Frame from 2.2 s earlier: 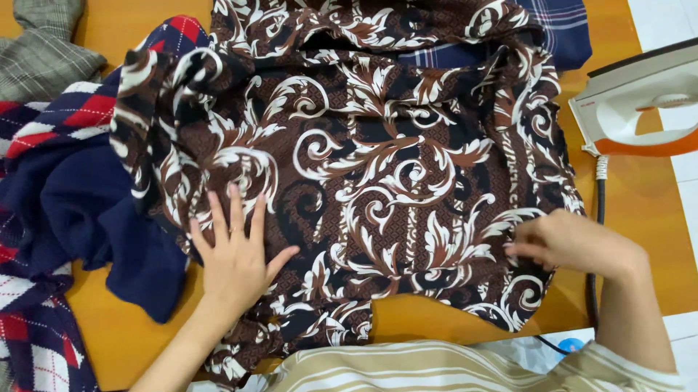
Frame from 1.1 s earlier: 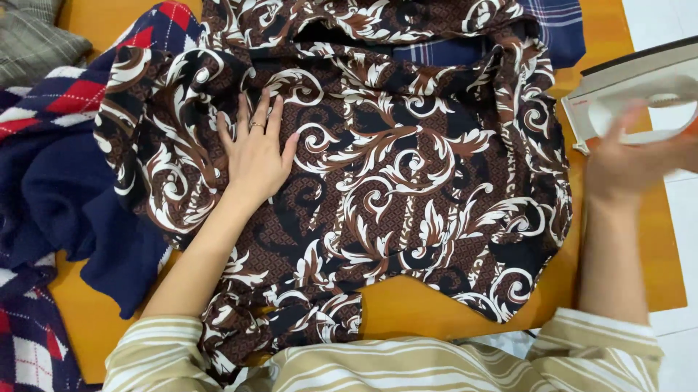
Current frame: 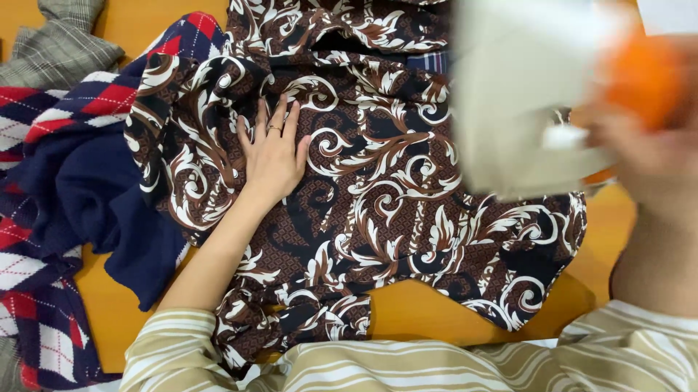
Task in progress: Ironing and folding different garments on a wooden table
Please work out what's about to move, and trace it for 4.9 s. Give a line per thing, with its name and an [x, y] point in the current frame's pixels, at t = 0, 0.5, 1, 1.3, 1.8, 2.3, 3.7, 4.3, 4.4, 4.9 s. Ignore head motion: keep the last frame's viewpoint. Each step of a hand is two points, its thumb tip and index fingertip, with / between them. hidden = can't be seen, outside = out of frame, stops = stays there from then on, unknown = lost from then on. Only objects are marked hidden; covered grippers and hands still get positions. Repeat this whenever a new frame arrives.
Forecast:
white iron with orange handle: [567, 98] [417, 189] [433, 175] [429, 177] [428, 177] [430, 178] [430, 177] [422, 171] [421, 177] [420, 160]
navy, red and white argyle sweater: [82, 194] [82, 194] [82, 194] [82, 194] [81, 208] [79, 204] [64, 208] stops
left hand: [308, 136]/[296, 103] [275, 125]/[276, 100] [151, 177]/[148, 187] [156, 212]/[165, 233] [199, 202]/[195, 190] [179, 196]/[155, 164] [316, 334]/[306, 251] [301, 137]/[298, 111] [304, 136]/[299, 104] [296, 147]/[292, 145]
right hand: [586, 123]/[608, 93] [391, 194]/[383, 158] [411, 165]/[401, 128] [413, 166]/[401, 128] [410, 166]/[398, 128] [407, 167]/[400, 131] [409, 166]/[399, 127] [405, 170]/[395, 130] [406, 181]/[389, 142] [406, 155]/[397, 115]

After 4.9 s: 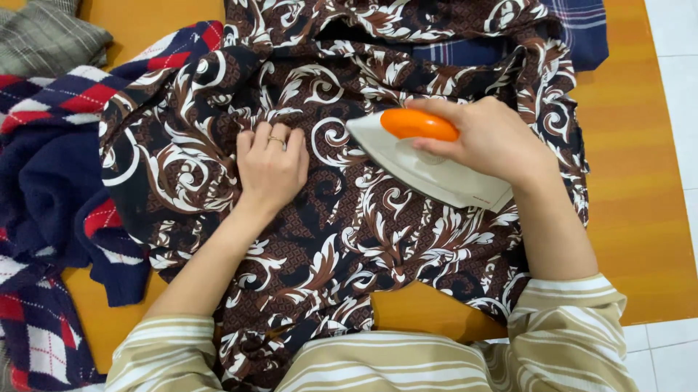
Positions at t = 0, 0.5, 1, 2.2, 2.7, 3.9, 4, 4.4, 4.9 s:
white iron with orange handle: [432, 157] [434, 159] [380, 165] [437, 169] [398, 177] [470, 177] [462, 172] [433, 165] [439, 163]
left hand: [300, 138]/[295, 136] [285, 131]/[288, 107] [248, 121]/[278, 104] [298, 136]/[287, 98] [283, 129]/[288, 101] [280, 127]/[276, 96] stops
right hand: [415, 151]/[407, 109] [417, 156]/[408, 114] [354, 176]/[337, 137] [422, 166]/[411, 128] [377, 185]/[361, 149] [466, 183]/[440, 150] [454, 174]/[433, 140] [421, 168]/[402, 131] [425, 166]/[411, 130]

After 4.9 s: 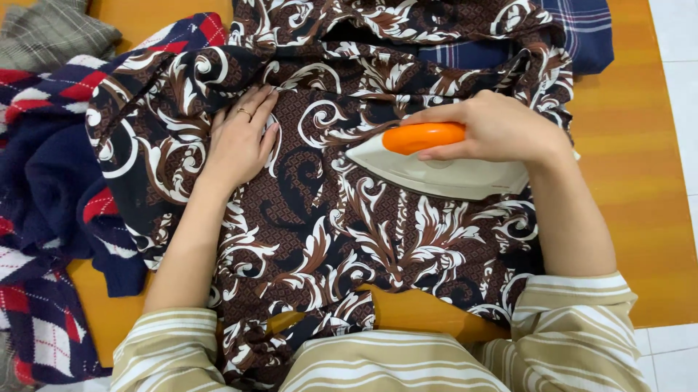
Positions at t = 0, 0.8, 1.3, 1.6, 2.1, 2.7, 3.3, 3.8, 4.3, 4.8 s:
white iron with orange handle: [437, 160] [406, 188] [400, 178] [409, 177] [404, 173] [375, 151] [370, 152] [369, 153] [394, 152] [472, 133]
left hand: [277, 126]/[276, 95] [268, 123]/[273, 95] [270, 124]/[273, 95] [269, 124]/[273, 96] [269, 124]/[273, 96] [266, 122]/[272, 94] [261, 120]/[273, 95] [262, 120]/[272, 95] [277, 126]/[272, 94] [285, 136]/[283, 98]
right hand: [424, 163]/[410, 128] [386, 200]/[370, 161] [381, 182]/[370, 146] [388, 184]/[371, 146] [385, 179]/[371, 141] [348, 148]/[339, 113] [347, 160]/[331, 123] [348, 162]/[333, 125] [373, 152]/[361, 118] [459, 122]/[456, 85]

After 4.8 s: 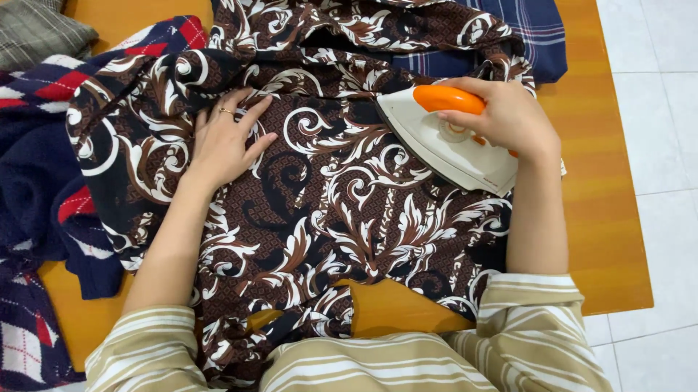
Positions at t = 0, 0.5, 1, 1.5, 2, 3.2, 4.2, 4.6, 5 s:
white iron with orange handle: [453, 133] [437, 133] [411, 128] [398, 151] [391, 208] [406, 199] [345, 221] [350, 221] [402, 212]
left hand: [273, 137]/[271, 100] [276, 137]/[267, 97] [272, 136]/[267, 99] [271, 134]/[265, 97] [268, 129]/[262, 99] [261, 152]/[262, 134] [250, 161]/[263, 137] [253, 156]/[262, 137] [255, 157]/[261, 138]
right hand: [441, 122]/[437, 87] [425, 124]/[414, 98] [394, 117]/[382, 93] [381, 164]/[370, 120] [373, 225]/[356, 192] [393, 212]/[377, 177] [328, 247]/[307, 214] [332, 245]/[313, 214] [384, 221]/[371, 186]

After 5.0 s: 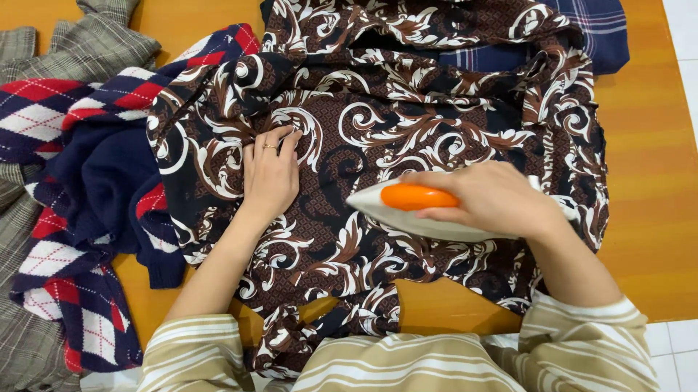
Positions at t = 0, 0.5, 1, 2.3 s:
white iron with orange handle: [438, 208] [454, 205] [415, 217] [382, 217]
right hand: [420, 217]/[406, 182] [439, 218]/[422, 181] [397, 236]/[376, 201] [368, 236]/[350, 204]

